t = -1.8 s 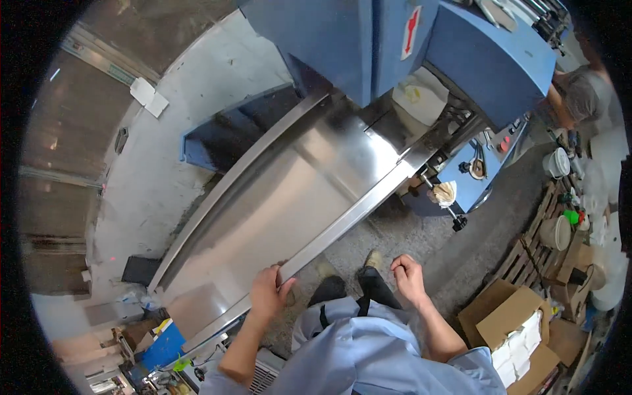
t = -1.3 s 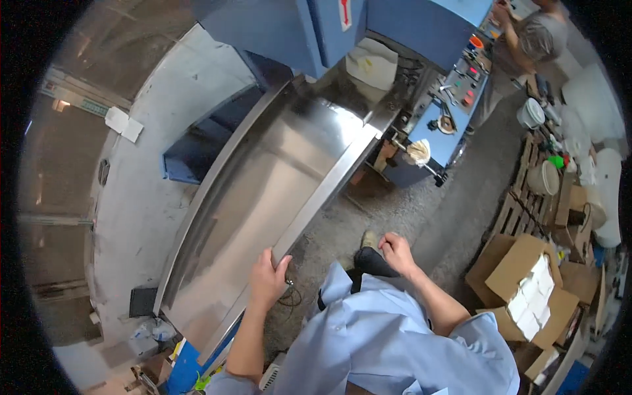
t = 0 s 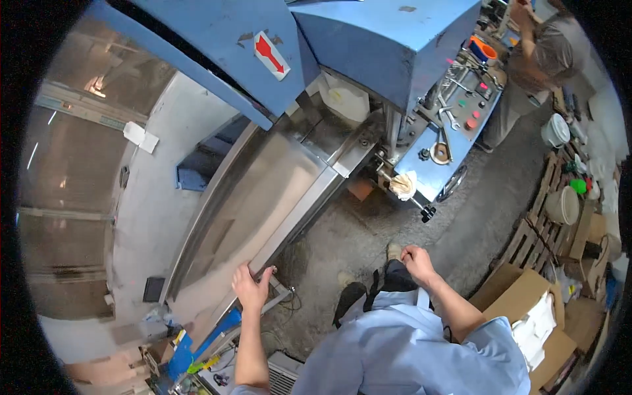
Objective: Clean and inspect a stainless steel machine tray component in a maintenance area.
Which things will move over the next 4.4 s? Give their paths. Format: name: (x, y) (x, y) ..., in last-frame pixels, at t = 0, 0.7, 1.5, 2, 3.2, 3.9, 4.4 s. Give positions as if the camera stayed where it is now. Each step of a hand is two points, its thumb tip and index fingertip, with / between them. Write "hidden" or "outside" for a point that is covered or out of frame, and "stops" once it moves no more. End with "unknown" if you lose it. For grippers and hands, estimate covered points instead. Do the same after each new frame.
left hand: (273, 271)/(252, 262) (304, 237)/(281, 235) (300, 238)/(280, 239) (297, 236)/(275, 230) (294, 237)/(274, 235) (299, 243)/(278, 240) (305, 238)/(282, 234)
right hand: (409, 257)/(406, 259) (420, 250)/(417, 252) (415, 242)/(412, 245) (442, 172)/(445, 167) (459, 127)/(461, 124) (469, 90)/(469, 92) (474, 86)/(473, 79)

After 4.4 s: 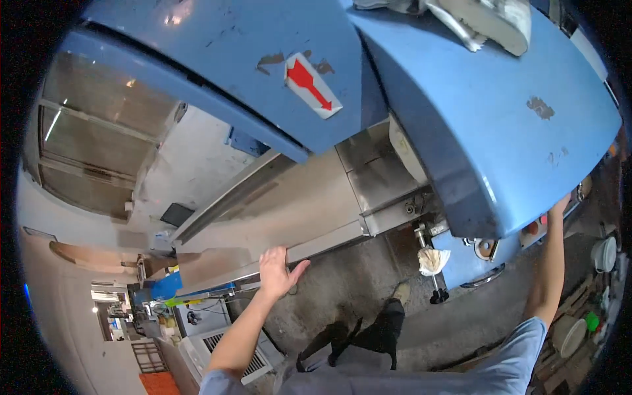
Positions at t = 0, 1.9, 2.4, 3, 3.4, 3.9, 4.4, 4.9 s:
small steel wrench: hidden (287, 278) (299, 178) (327, 151) (308, 158) (324, 157) (330, 151) (316, 161)
left hand: (309, 263)/(291, 250) (335, 154)/(336, 134) (269, 190)/(277, 185) (254, 226)/(258, 216) (253, 240)/(257, 232) (253, 247)/(256, 238) (255, 253)/(259, 244) (258, 259)/(261, 250)
right hand: (556, 181)/(558, 172) (300, 296)/(301, 295) (305, 183)/(302, 183) (336, 156)/(332, 163) (316, 148)/(313, 148) (332, 158)/(328, 157) (339, 149)/(337, 156) (325, 148)/(321, 152)

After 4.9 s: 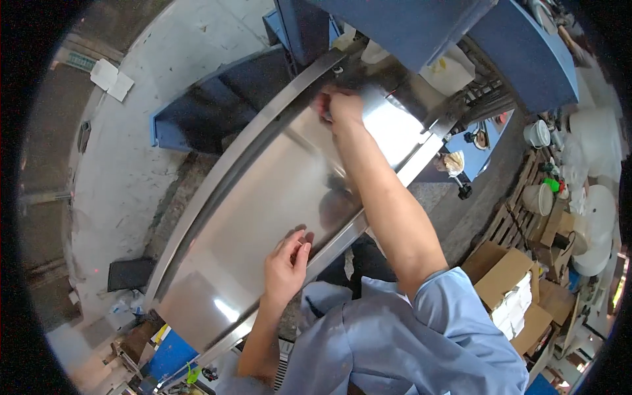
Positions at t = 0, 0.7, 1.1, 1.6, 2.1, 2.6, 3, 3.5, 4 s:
small steel wrench: (329, 101) (344, 90) (320, 89) (340, 86) (350, 85) (337, 86) (324, 100) (354, 85) (352, 82)
left hand: (309, 247)/(305, 234) (311, 247)/(306, 235) (314, 251)/(307, 237) (329, 254)/(318, 240) stops
right hand: (333, 85)/(328, 90) (340, 87)/(339, 91) (316, 83)/(318, 84) (343, 92)/(340, 94) (358, 83)/(358, 92) (342, 82)/(341, 92) (332, 92)/(330, 93) (365, 83)/(364, 88) (363, 82)/(361, 86)

